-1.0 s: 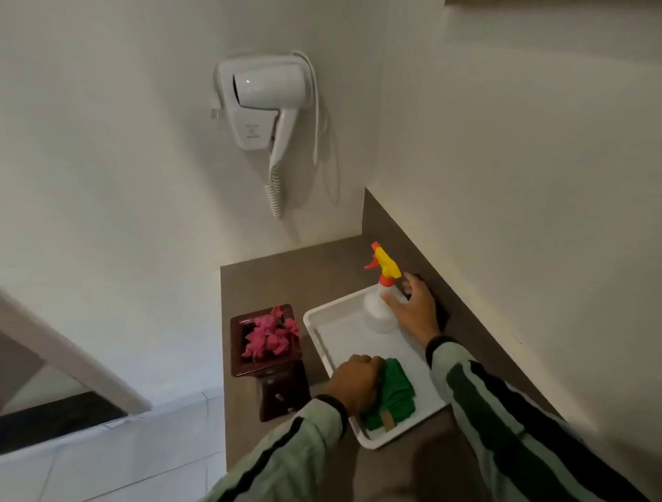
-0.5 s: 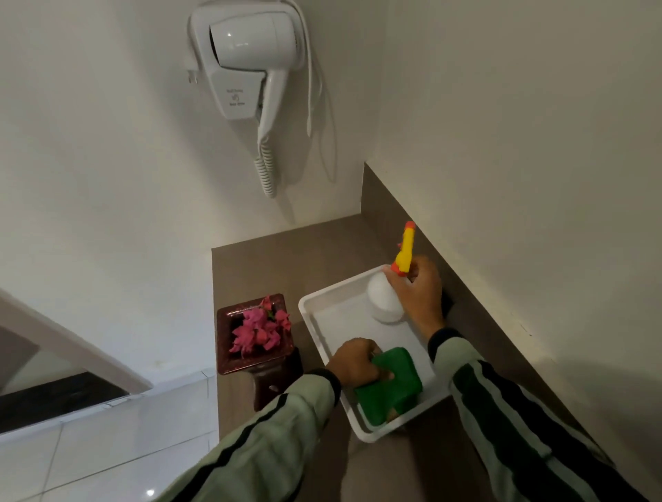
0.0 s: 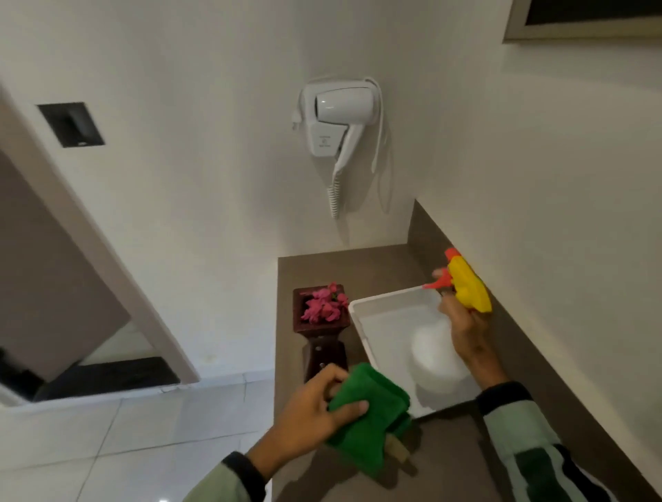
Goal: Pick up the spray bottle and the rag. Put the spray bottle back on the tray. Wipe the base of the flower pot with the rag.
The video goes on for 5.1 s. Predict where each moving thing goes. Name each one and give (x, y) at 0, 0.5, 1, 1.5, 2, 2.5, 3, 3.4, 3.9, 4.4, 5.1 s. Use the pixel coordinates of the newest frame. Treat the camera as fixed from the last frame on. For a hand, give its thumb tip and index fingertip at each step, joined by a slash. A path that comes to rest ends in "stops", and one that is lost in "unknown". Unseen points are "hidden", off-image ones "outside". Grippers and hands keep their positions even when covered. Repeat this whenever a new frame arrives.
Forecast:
white spray bottle with yellow trigger head: (445, 333) (401, 471) (426, 423) (432, 320) stops
folded green rag: (369, 416) (242, 407) (262, 389) (290, 409) (311, 430) (352, 371) (330, 361) (326, 367) (294, 387) (320, 341) (326, 367)
left hand: (370, 402)/(356, 390) (237, 397)/(226, 393) (255, 377)/(245, 373) (288, 393)/(279, 386) (316, 425)/(318, 400) (325, 331)/(307, 276) (322, 322)/(300, 282) (322, 325)/(300, 280) (318, 323)/(295, 278) (305, 326)/(286, 283) (302, 325)/(286, 283)
right hand: (443, 298)/(434, 265) (376, 413)/(379, 405) (411, 363)/(418, 380) (428, 300)/(436, 294) (312, 465)/(314, 396) (346, 378)/(366, 344) (312, 369)/(348, 349) (304, 382)/(336, 358) (282, 401)/(310, 374) (298, 347)/(339, 333) (315, 385)/(346, 360)

